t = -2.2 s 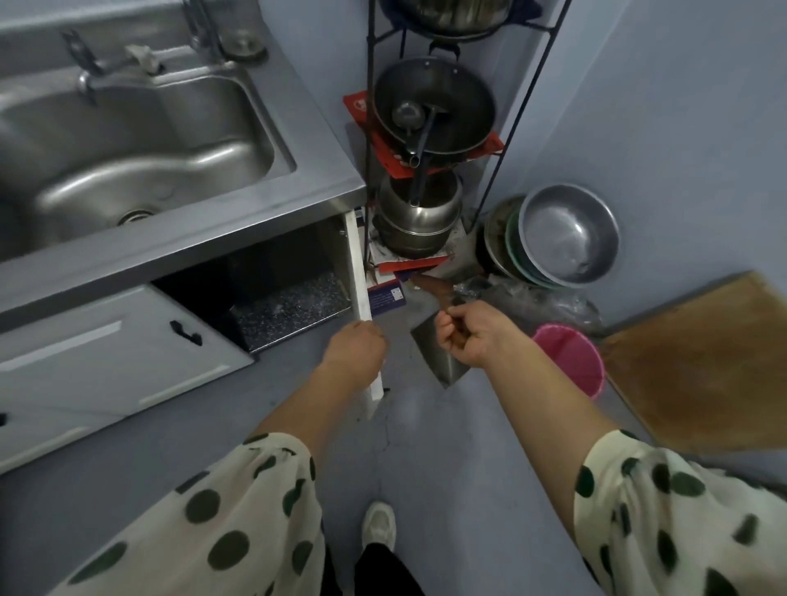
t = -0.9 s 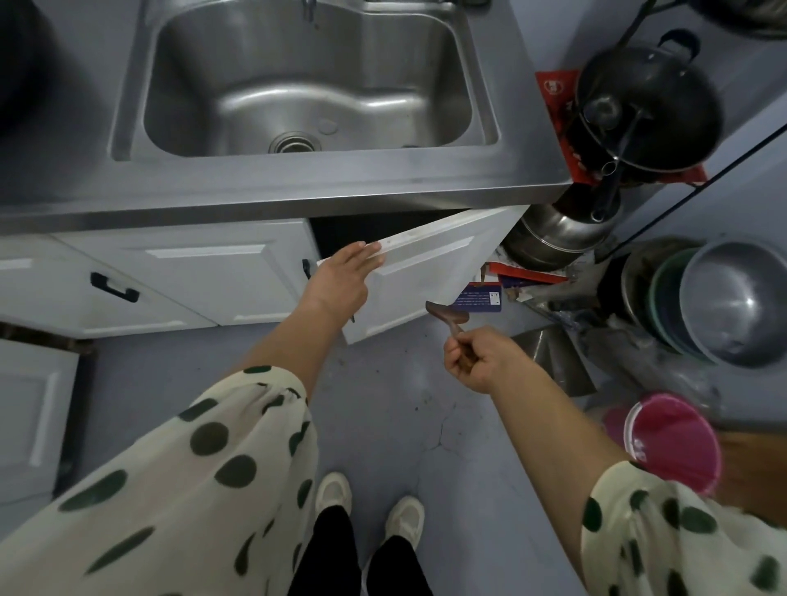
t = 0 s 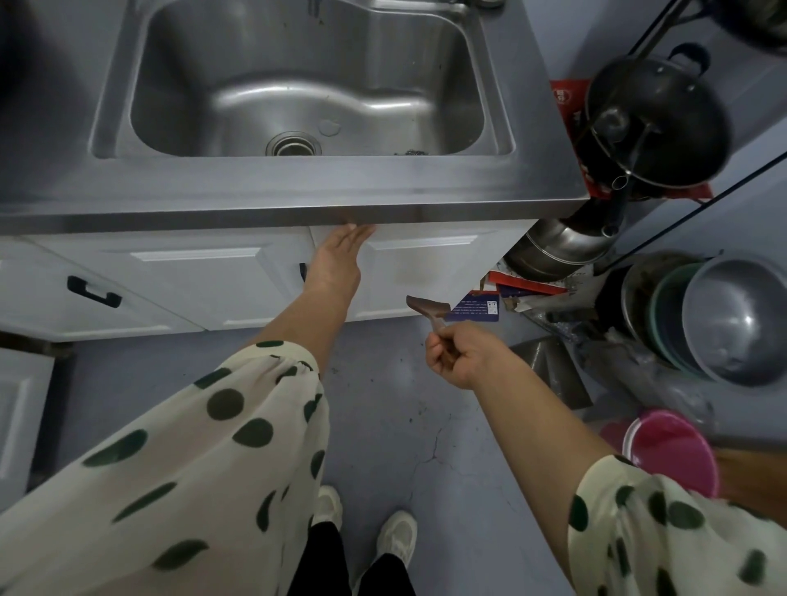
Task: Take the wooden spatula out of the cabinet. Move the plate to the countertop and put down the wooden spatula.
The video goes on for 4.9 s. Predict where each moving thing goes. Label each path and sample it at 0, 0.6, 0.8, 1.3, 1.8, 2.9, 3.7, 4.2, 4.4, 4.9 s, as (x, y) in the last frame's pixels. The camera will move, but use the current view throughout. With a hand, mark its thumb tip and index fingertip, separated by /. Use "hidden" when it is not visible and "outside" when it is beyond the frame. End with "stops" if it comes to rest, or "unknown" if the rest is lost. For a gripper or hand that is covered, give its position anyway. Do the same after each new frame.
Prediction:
wooden spatula: (439, 323) (432, 330) (433, 331) (396, 396) outside hidden hidden hidden hidden hidden
left hand: (342, 282)/(350, 248) (338, 290)/(350, 263) (343, 305)/(357, 275) (246, 345)/(262, 331) outside unknown
right hand: (438, 338)/(430, 334) (433, 345)/(425, 341) (435, 348)/(426, 342) (400, 412)/(382, 420) outside unknown

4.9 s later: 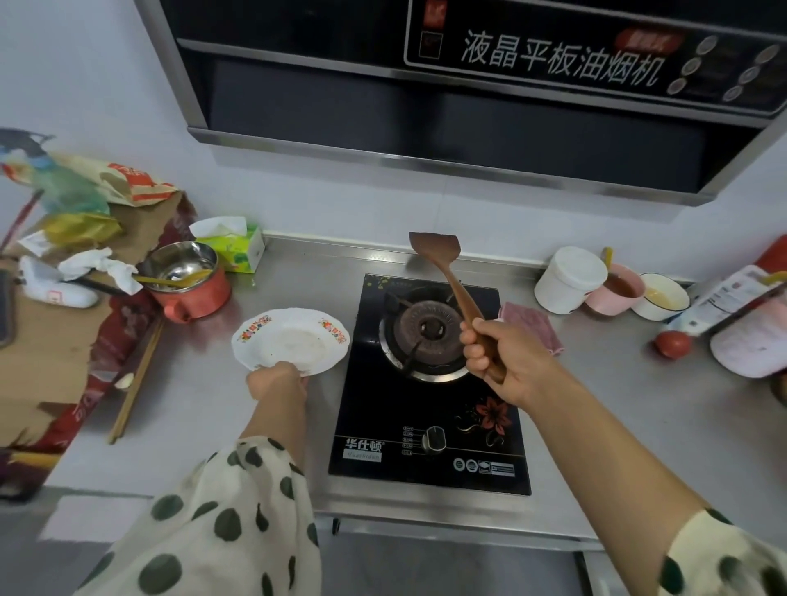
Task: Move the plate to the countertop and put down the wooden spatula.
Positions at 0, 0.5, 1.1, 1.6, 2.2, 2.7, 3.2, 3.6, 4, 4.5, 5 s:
wooden spatula: (461, 296) (534, 287) outside outside outside outside outside outside outside (713, 455) (693, 439)
white plate with red floral pattern: (290, 342) (361, 314) (630, 363) (765, 434) (760, 444) (746, 442) (768, 444) stops
left hand: (294, 370)/(272, 361) (349, 348)/(332, 338) (599, 377)/(582, 356) (736, 443)/(720, 425) (729, 454)/(723, 439) (711, 449)/(696, 437) (723, 430)/(687, 422) (742, 410)/(732, 403) (720, 404)/(716, 396) (701, 400)/(710, 402) (707, 398)/(710, 400)
right hand: (470, 324)/(461, 326) (550, 328)/(540, 331) outside outside outside outside outside outside (779, 491)/(782, 480) (676, 466)/(674, 458) (656, 445)/(636, 437)

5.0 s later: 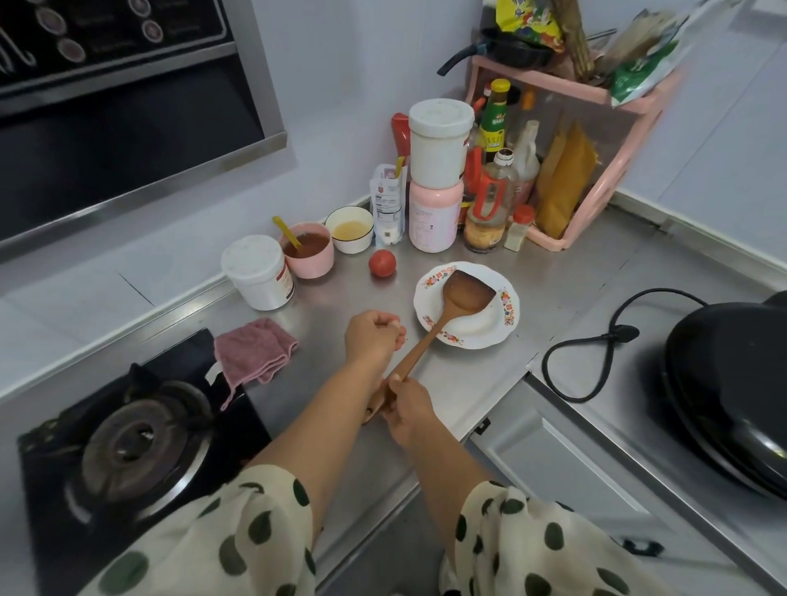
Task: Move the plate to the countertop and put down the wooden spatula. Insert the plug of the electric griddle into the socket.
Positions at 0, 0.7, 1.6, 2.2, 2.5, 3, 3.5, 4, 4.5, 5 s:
wooden spatula: (424, 343) (438, 331) (438, 331) (438, 331) (438, 331) (438, 331) (438, 331) hidden hidden hidden
black griddle plug with cord: (625, 333) (625, 333) (625, 333) (615, 336) (616, 336) (617, 318) (739, 196) outside outside outside
left hand: (388, 322)/(394, 319) (399, 304)/(406, 301) (566, 284)/(582, 283) (560, 301)/(576, 296) (568, 303)/(579, 294) (565, 298)/(570, 293) (656, 227)/(655, 234) outside outside outside
right hand: (392, 382)/(382, 383) (423, 363)/(416, 356) (658, 326)/(650, 313) (630, 332)/(614, 312) (634, 334)/(615, 313) (641, 319)/(621, 304) (774, 200)/(759, 197) outside outside outside

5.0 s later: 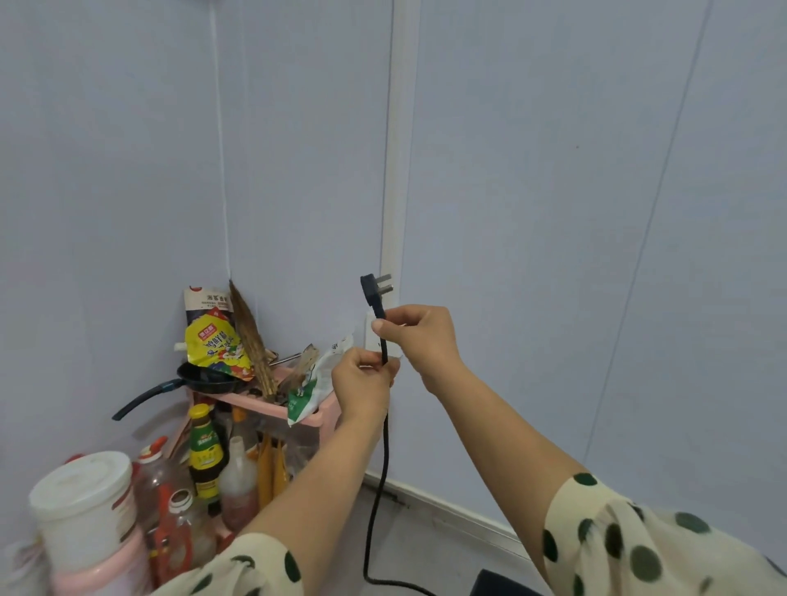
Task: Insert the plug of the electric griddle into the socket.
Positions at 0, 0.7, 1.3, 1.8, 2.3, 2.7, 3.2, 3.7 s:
black griddle plug with cord: (371, 289) (384, 259) (396, 322) (383, 349) (381, 350) (379, 348) stops
left hand: (393, 362)/(386, 362) (370, 394)/(373, 386) (334, 441)/(335, 446) (341, 476)/(338, 461) (342, 478)/(336, 450) (347, 478)/(339, 464) (348, 476)/(339, 461) (347, 474)/(335, 449)
right hand: (374, 321)/(378, 319) (382, 285)/(376, 283) (386, 325)/(376, 338) (377, 351)/(370, 364) (377, 353)/(369, 365) (375, 351)/(369, 365) (375, 348)/(373, 363) (376, 350)/(379, 367)

